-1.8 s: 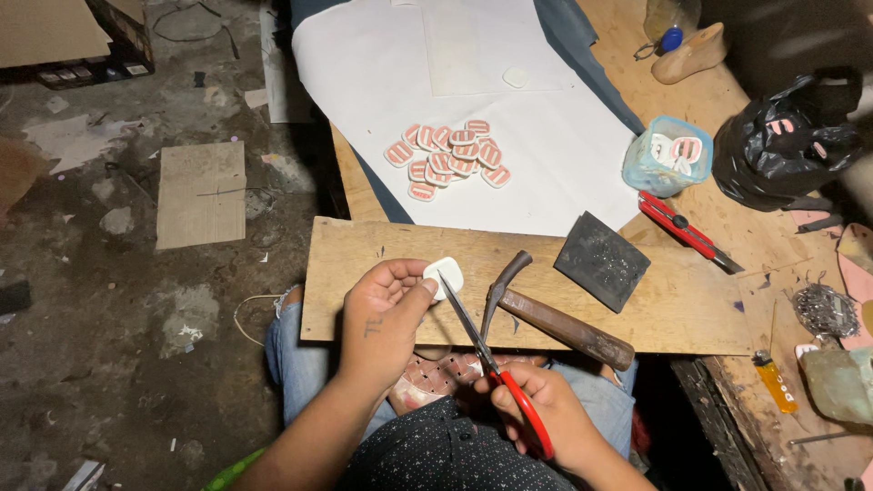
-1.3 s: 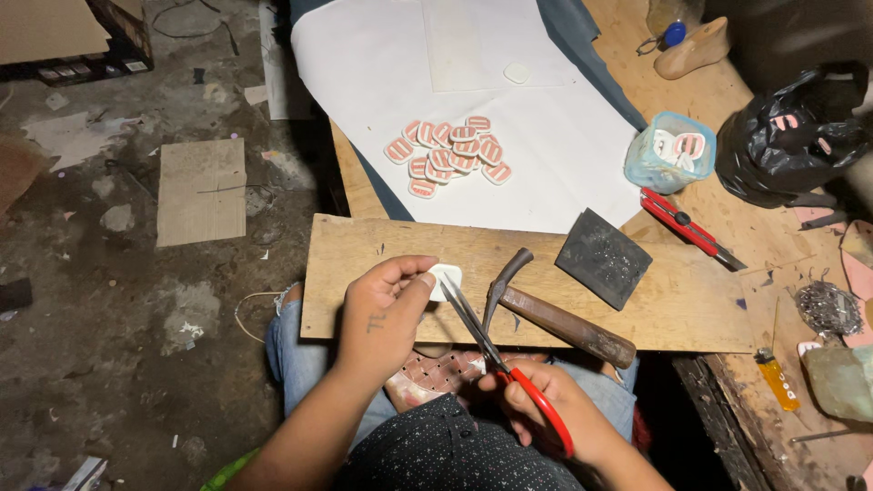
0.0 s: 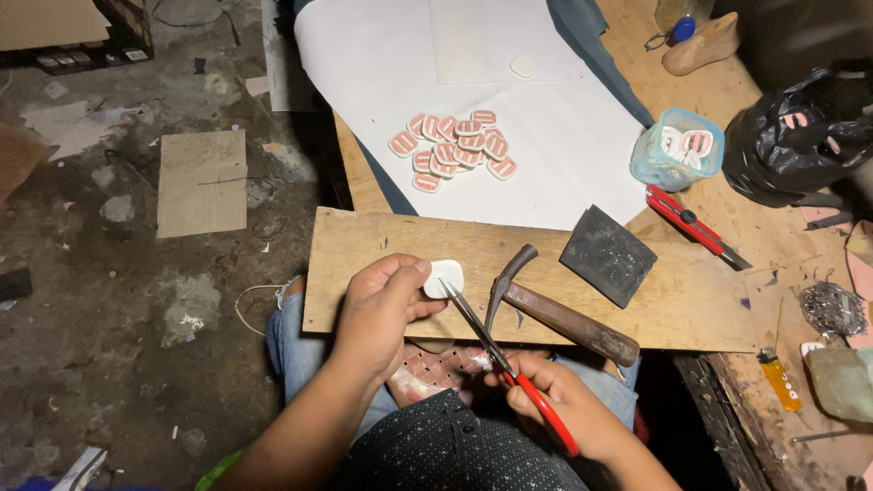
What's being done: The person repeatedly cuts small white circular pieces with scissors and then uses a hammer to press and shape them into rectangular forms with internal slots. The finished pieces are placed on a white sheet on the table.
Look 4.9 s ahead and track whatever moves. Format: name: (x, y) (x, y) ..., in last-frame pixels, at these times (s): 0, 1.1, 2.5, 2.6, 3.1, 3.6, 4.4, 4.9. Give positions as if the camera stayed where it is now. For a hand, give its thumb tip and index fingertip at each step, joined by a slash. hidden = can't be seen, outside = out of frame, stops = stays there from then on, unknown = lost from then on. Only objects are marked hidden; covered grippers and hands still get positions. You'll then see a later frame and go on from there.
white and pink buckle piece: (443, 278) (444, 283) (417, 268) (416, 272) (441, 277) stops
left hand: (421, 266)/(432, 275) (429, 285)/(436, 265) (414, 280)/(413, 246) (413, 281)/(411, 252) (425, 280)/(421, 269) (427, 280)/(434, 268) (425, 282)/(431, 265) (431, 286)/(436, 271)
right hand: (506, 393)/(492, 385) (504, 395)/(514, 389) (503, 393)/(517, 361) (500, 403)/(506, 371) (514, 394)/(487, 380) (507, 392)/(496, 392) stops

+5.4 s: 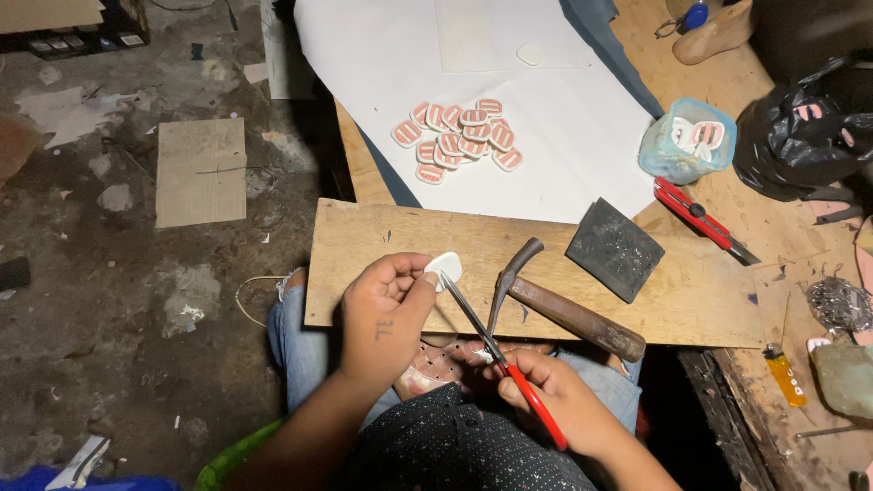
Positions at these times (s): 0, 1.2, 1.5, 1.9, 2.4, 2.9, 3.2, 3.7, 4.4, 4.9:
red-handled scissors: (499, 359) (497, 365) (501, 364) (501, 363) (505, 362) (628, 239) stops
wooden-handled hammer: (554, 307) (554, 307) (554, 307) (554, 307) (554, 307) (554, 307) (545, 300) (544, 355) (533, 377) (530, 378)
white and pink buckle piece: (443, 270) (438, 267) (441, 273) (441, 280) (437, 276) (443, 287) (451, 282) (462, 282) (479, 319) (475, 323)
left hand: (432, 279)/(433, 263) (427, 279)/(424, 255) (415, 265)/(428, 271) (418, 266)/(436, 280) (416, 262)/(431, 271) (433, 293)/(432, 270) (433, 284)/(438, 276) (448, 289)/(449, 275) (459, 317)/(465, 311) (454, 322)/(458, 315)
right hand: (500, 387)/(490, 381) (499, 395)/(482, 376) (504, 388)/(486, 383) (500, 392)/(493, 385) (500, 393)/(516, 392) (627, 267)/(656, 252) (548, 313)/(566, 283) (529, 354)/(526, 318) (504, 380)/(505, 352) (498, 386)/(512, 369)

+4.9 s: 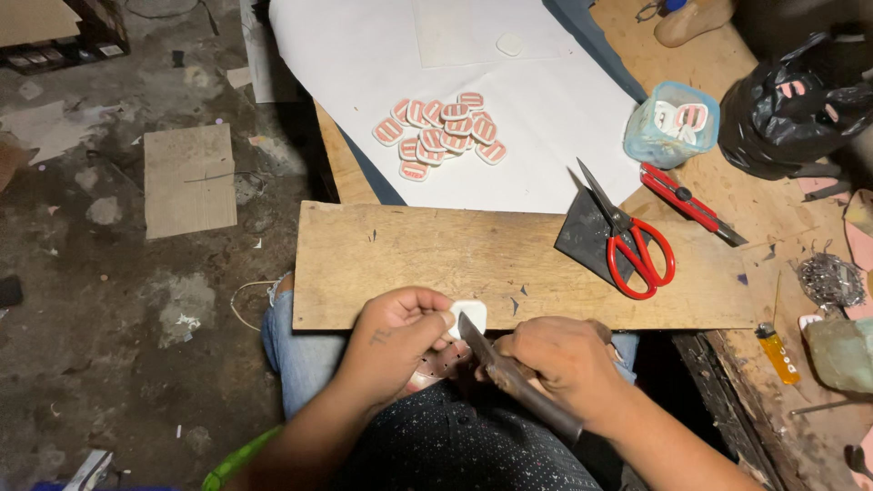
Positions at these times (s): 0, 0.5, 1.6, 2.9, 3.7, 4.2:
wooden-handled hammer: (522, 371) (556, 315) (528, 369) (514, 298) (503, 294) (494, 276)
white and pink buckle piece: (468, 318) (475, 314) (473, 326) (451, 277) stops
left hand: (446, 318)/(451, 311) (471, 334)/(469, 318) (451, 326)/(457, 322) (443, 301)/(445, 293) stops
right hand: (491, 380)/(505, 362) (498, 329)/(498, 316) (479, 370)/(500, 354) (486, 315)/(486, 285) (476, 305)/(471, 275) (467, 289)/(469, 276)

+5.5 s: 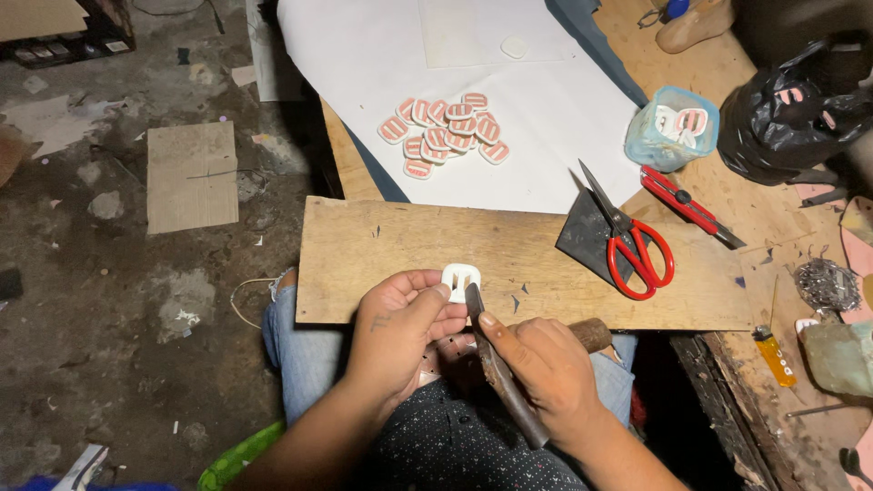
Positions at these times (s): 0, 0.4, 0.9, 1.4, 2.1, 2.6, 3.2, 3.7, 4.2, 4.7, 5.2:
wooden-handled hammer: (518, 366) (525, 357) (518, 363) (528, 349) (517, 366) (521, 350) (528, 353) (521, 280) (510, 293) (510, 299) (497, 281)
white and pink buckle piece: (461, 282) (469, 301) (466, 294) (453, 300) (456, 318) (459, 310) (454, 292) (452, 274) stops
left hand: (441, 290)/(447, 284) (450, 304)/(459, 292) (448, 303)/(456, 298) (447, 307)/(454, 285) (458, 326)/(470, 317) (444, 316)/(462, 302) (444, 301)/(452, 282) (440, 304)/(446, 288) (448, 295)/(447, 285) stops
right hand: (491, 367)/(486, 313) (494, 358)/(491, 306) (484, 364)/(476, 313) (492, 357)/(495, 309) (485, 369)/(478, 323) (479, 355)/(483, 317) (490, 354)/(509, 343) (501, 300)/(506, 267) (506, 315)/(492, 275) (512, 321)/(494, 272) (481, 297)/(477, 259)

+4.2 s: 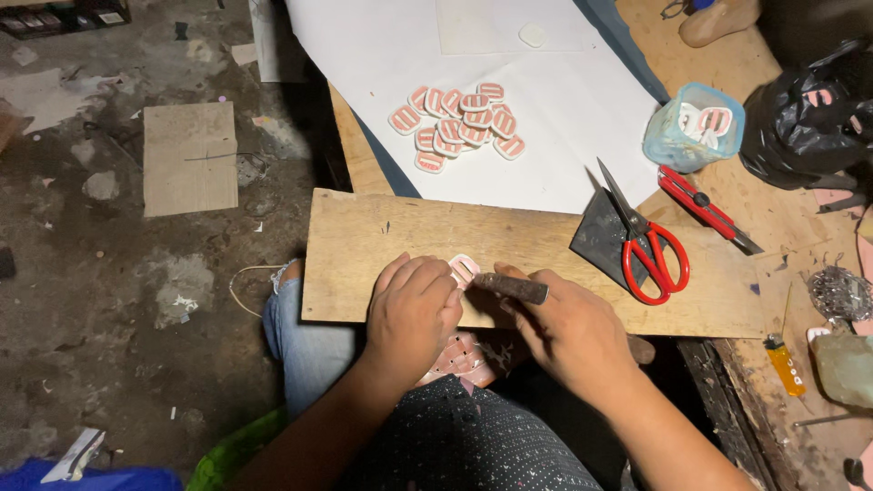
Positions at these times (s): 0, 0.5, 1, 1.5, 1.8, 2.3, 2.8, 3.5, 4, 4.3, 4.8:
wooden-handled hammer: (521, 293) (521, 300) (508, 280) (507, 282) (507, 266) (551, 295) (551, 292) (559, 298) (552, 297) (556, 302) (550, 335)
white and pink buckle piece: (462, 270) (463, 271) (459, 270) (459, 270) (458, 273) (453, 259) (453, 260) (456, 283) (453, 276) (471, 290) (473, 290)
left hand: (456, 293)/(455, 283) (458, 293)/(455, 283) (455, 295)/(454, 285) (456, 297)/(454, 288) (464, 299)/(455, 288) (442, 265)/(436, 263) (437, 250)/(436, 260) (444, 275)/(441, 273) (441, 273)/(438, 271) (470, 312)/(468, 300) (472, 313)/(476, 293)
right hand: (514, 316)/(502, 275) (520, 321)/(505, 271) (489, 296)/(487, 257) (481, 296)/(484, 263) (490, 284)/(488, 247) (522, 299)/(512, 264) (522, 295)/(512, 264) (467, 291)/(480, 287) (504, 295)/(519, 261) (559, 310)/(559, 277) (549, 316)/(539, 290)

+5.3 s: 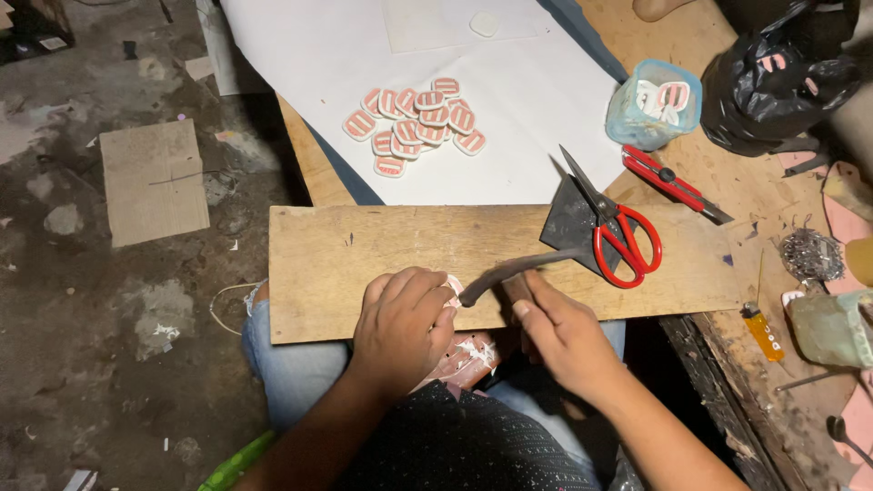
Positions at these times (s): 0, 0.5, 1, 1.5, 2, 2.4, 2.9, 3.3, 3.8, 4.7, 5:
red-handled scissors: (607, 210) (607, 210) (607, 210) (607, 210) (607, 210) (607, 210) (607, 210) (607, 210) (607, 210) (522, 303) (503, 322)
wooden-handled hammer: (528, 307) (529, 321) (532, 318) (523, 310) (535, 287) (545, 285) stops
white and pink buckle piece: (452, 291) (451, 290) (451, 291) (449, 291) (433, 272) (514, 243) hidden hidden hidden hidden hidden
white and pink buckle piece: (469, 142) (469, 142) (469, 142) (469, 142) (469, 142) (469, 142) (469, 142) (473, 144) (454, 237) (448, 224) (447, 226)
left hand: (449, 313)/(449, 294) (447, 316)/(450, 295) (446, 311)/(444, 290) (447, 312)/(443, 289) (414, 266)/(412, 248) (452, 262)/(444, 244) (437, 241)/(424, 238) (440, 240)/(428, 238) (451, 245)/(455, 215) (435, 229)/(436, 212) (436, 231)/(437, 216)
right hand: (525, 306)/(523, 273) (520, 311)/(520, 278) (521, 309)/(519, 277) (510, 321)/(515, 288) (512, 293)/(508, 255) (527, 244)/(527, 230) (542, 134)/(548, 115) (466, 150)/(486, 146) (531, 243)/(532, 217) (523, 329)/(518, 311) (513, 331)/(485, 339)

